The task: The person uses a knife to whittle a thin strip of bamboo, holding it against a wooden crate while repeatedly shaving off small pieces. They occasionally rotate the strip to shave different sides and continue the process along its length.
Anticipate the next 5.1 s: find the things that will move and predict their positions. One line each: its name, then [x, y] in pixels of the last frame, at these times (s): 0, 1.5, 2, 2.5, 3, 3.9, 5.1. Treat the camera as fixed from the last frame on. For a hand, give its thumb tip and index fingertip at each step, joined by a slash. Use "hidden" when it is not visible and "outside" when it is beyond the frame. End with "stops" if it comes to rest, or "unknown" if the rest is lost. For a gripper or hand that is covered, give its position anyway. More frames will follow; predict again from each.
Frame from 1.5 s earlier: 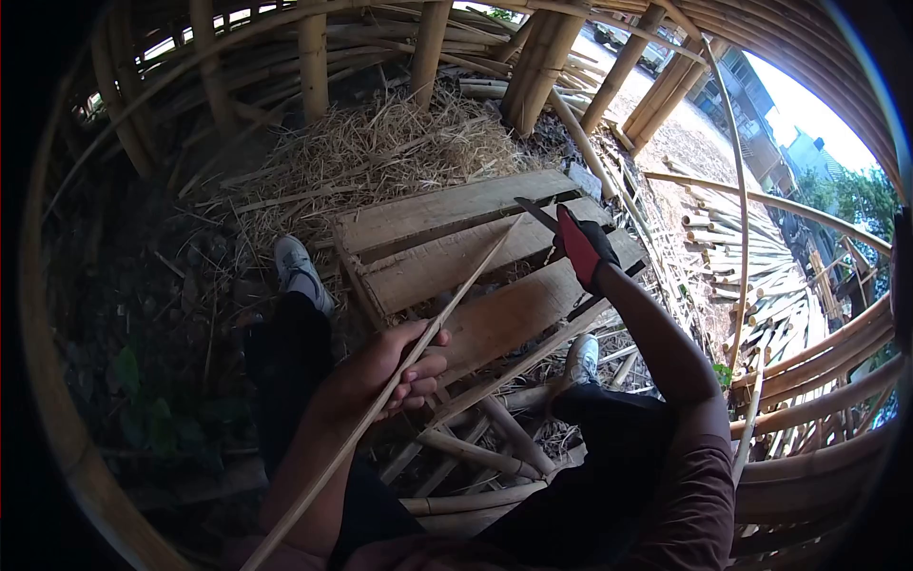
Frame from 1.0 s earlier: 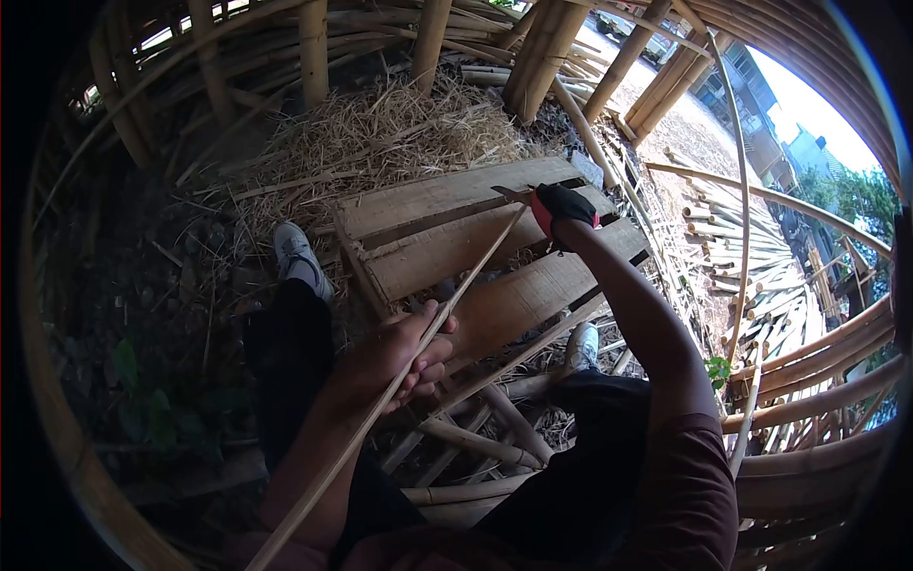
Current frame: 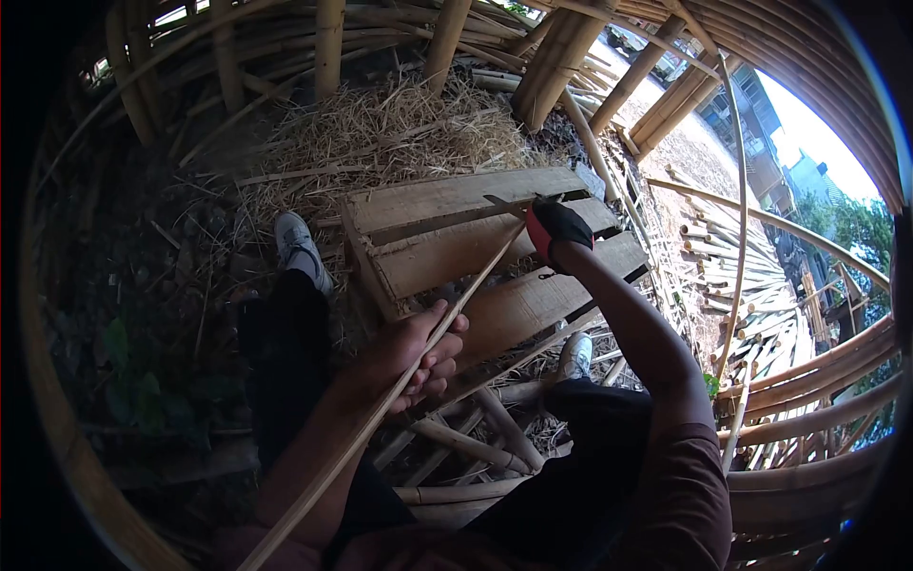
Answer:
small knife: [518, 211] [513, 221] [527, 218] [536, 218] [530, 212] [516, 221] [517, 230]
right hand: [536, 203]/[542, 220] [533, 209]/[539, 232] [545, 206]/[551, 232] [551, 204]/[553, 230] [548, 203]/[550, 234] [534, 208]/[542, 239] [530, 218]/[539, 250]

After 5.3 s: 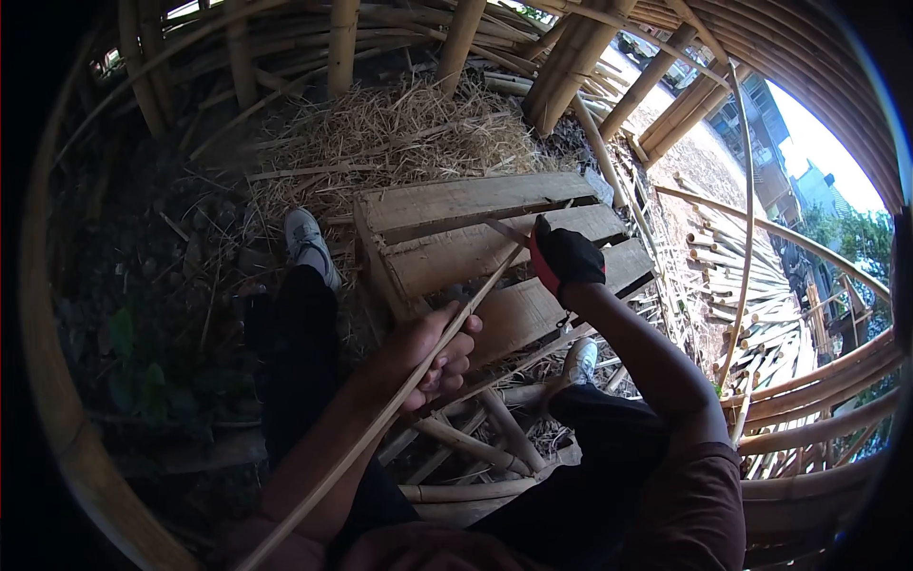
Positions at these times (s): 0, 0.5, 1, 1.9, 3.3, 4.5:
thin bamboo strip: [424, 367] [436, 370] [397, 390] [400, 446] [403, 431] [445, 383]
small knife: [519, 238] [525, 244] [476, 275] [481, 304] [492, 292] [499, 287]
left hand: [456, 302]/[472, 330] [465, 309]/[484, 339] [437, 331]/[468, 354] [354, 290]/[352, 301] [347, 554]/[312, 539] [504, 315]/[538, 364]
right hand: [533, 227]/[543, 261] [543, 246]/[542, 284] [482, 290]/[500, 279] [495, 343]/[503, 298] [501, 330]/[512, 293] [497, 319]/[504, 285]

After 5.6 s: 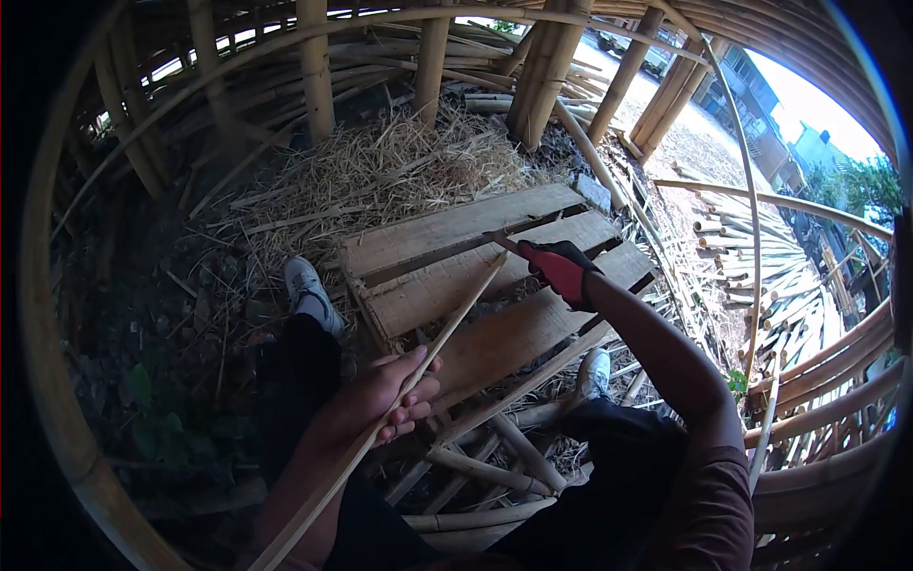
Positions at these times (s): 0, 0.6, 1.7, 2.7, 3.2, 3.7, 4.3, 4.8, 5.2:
thin bamboo strip: [399, 395] [397, 400] [388, 402] [387, 404] [385, 406] [385, 405] [393, 412] stops
small knife: [514, 247] [504, 241] [498, 243] [502, 243] [488, 249] [469, 266] [458, 290] [474, 288] [465, 309]
right hand: [522, 247]/[531, 272] [508, 247]/[523, 274] [507, 247]/[514, 275] [511, 241]/[524, 270] [495, 250]/[510, 281] [479, 260]/[494, 295] [474, 282]/[494, 302] [488, 282]/[502, 307] [500, 331]/[481, 321]

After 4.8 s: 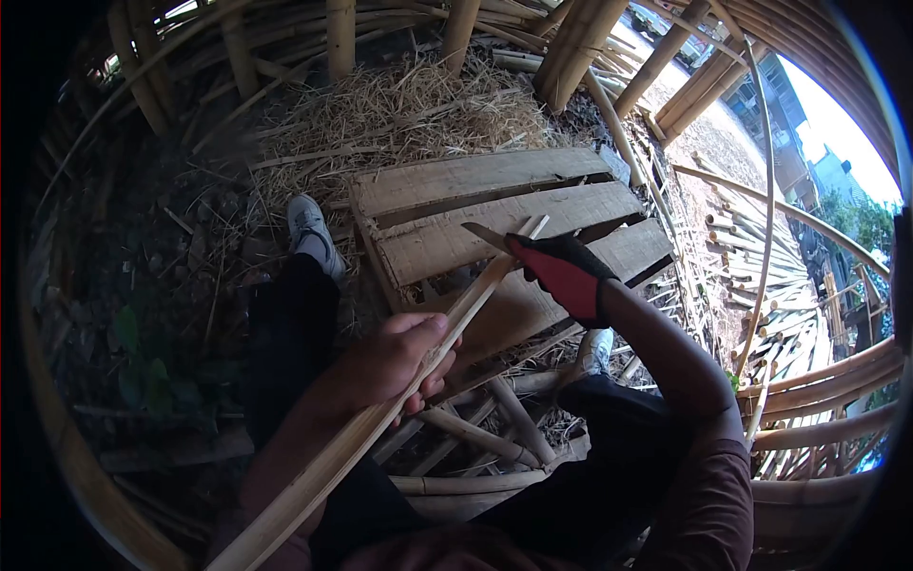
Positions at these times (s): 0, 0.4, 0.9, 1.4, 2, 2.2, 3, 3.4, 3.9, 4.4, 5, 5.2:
thin bamboo strip: [409, 375] [410, 373] [412, 375] [415, 376] [416, 375] [419, 372] [423, 368] [426, 366] [426, 364] [430, 365] [420, 361] [360, 337]
small knife: [499, 241] [489, 263] [520, 265] [522, 256] [541, 238] [519, 260] [548, 222] [527, 240] [551, 219] [559, 216] [581, 212] [578, 196]
left hand: [449, 313]/[456, 349] [447, 309]/[459, 341] [448, 312]/[458, 346] [449, 315]/[456, 352] [451, 318]/[456, 353] [453, 311]/[458, 346] [458, 309]/[467, 340] [460, 307]/[471, 339] [462, 307]/[473, 339] [466, 309]/[476, 341] [453, 298]/[466, 330] [406, 268]/[422, 282]
right hand: [517, 237]/[525, 266] [524, 292]/[504, 278] [547, 282]/[536, 272] [540, 276]/[535, 270] [553, 259]/[554, 254] [556, 263]/[541, 262] [567, 233]/[569, 230] [558, 237]/[563, 232] [564, 232]/[578, 231] [574, 226]/[586, 227] [583, 222]/[591, 202] [584, 227]/[590, 195]

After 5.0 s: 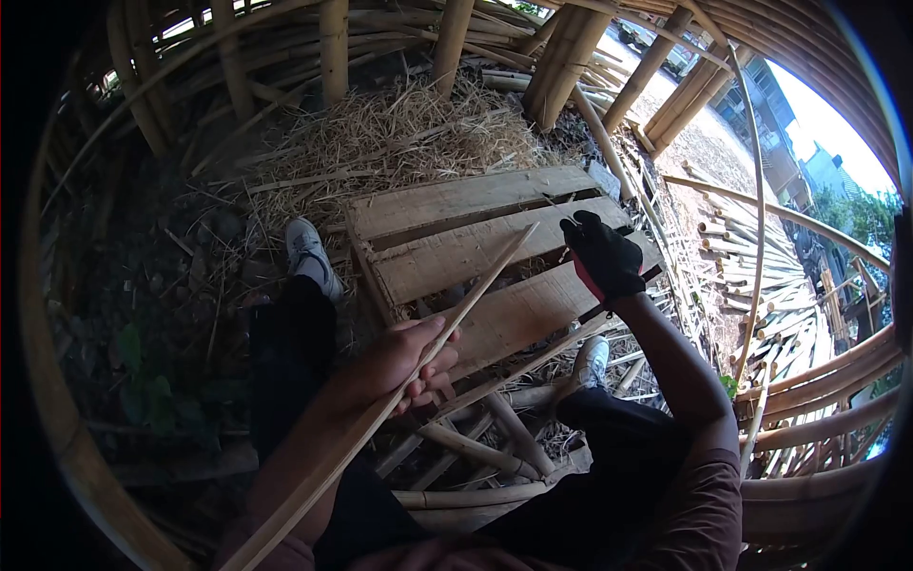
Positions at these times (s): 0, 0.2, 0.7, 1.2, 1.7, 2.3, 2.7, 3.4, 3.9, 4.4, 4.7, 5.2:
thin bamboo strip: [414, 374] [357, 352] [341, 347] [339, 349] [350, 352] [358, 358] [354, 357] [374, 361] [433, 376] [456, 379] [453, 379] [444, 375]
small knife: [566, 228] [563, 214] [555, 209] [509, 224] [475, 225] [516, 196] [548, 185] [624, 209] [539, 250] [559, 249] [556, 244] [575, 216]
left hand: [443, 315]/[457, 345] [399, 287]/[413, 300] [384, 281]/[392, 292] [384, 283]/[392, 295] [389, 285]/[401, 305] [398, 294]/[409, 310] [393, 290]/[404, 308] [409, 298]/[424, 322] [466, 321]/[479, 346] [491, 325]/[497, 352] [491, 325]/[494, 353] [482, 322]/[491, 344]
right hand: [569, 238]/[576, 218] [570, 243]/[575, 212] [570, 239]/[556, 214] [542, 251]/[521, 231] [519, 241]/[493, 221] [554, 209]/[534, 190] [573, 207]/[560, 183] [624, 221]/[627, 215] [555, 276]/[554, 262] [574, 253]/[572, 281] [567, 248]/[577, 281] [574, 226]/[571, 253]

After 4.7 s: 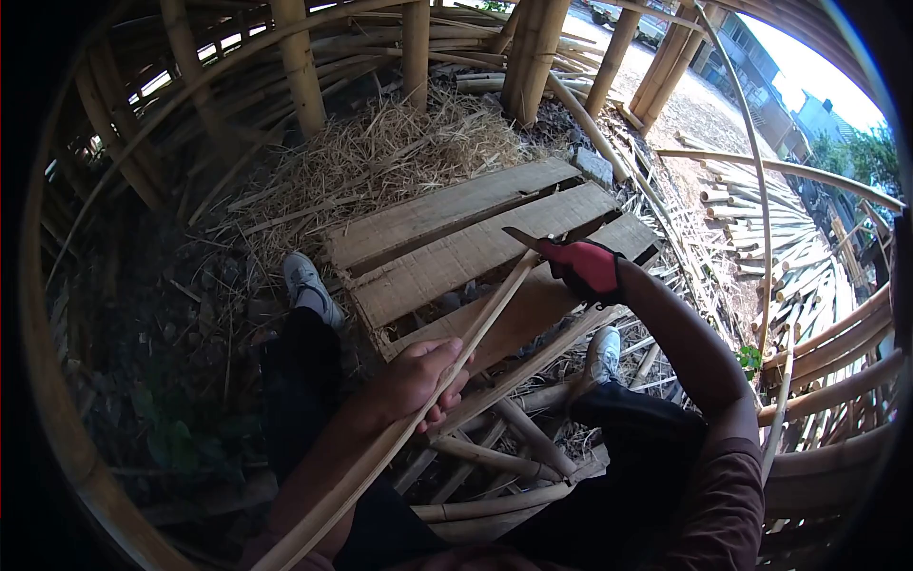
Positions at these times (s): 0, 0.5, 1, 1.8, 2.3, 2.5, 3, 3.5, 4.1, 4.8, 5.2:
thin bamboo strip: [429, 395] [419, 392] [423, 392] [423, 393] [419, 394] [416, 396] [425, 395] [414, 395] [403, 396] stops
small knife: [532, 243] [546, 210] [483, 292] [493, 273] [504, 253] [495, 274] [492, 293] [492, 275] [463, 287] [465, 289] [458, 302]
left hand: [461, 338]/[469, 366] [451, 336]/[462, 357] [453, 341]/[462, 362] [452, 337]/[462, 360] [450, 335]/[461, 359] [450, 335]/[463, 359] [454, 336]/[468, 365] [463, 333]/[465, 366] [457, 345]/[462, 354] [441, 328]/[463, 351] [446, 340]/[464, 349]
right hand: [543, 245]/[560, 277] [545, 221]/[549, 249] [521, 301]/[503, 293] [507, 280]/[542, 294] [512, 270]/[529, 278] [517, 289]/[510, 286] [522, 313]/[504, 301] [465, 299]/[499, 297] [444, 331]/[486, 297] [445, 330]/[489, 307] [448, 360]/[486, 302]

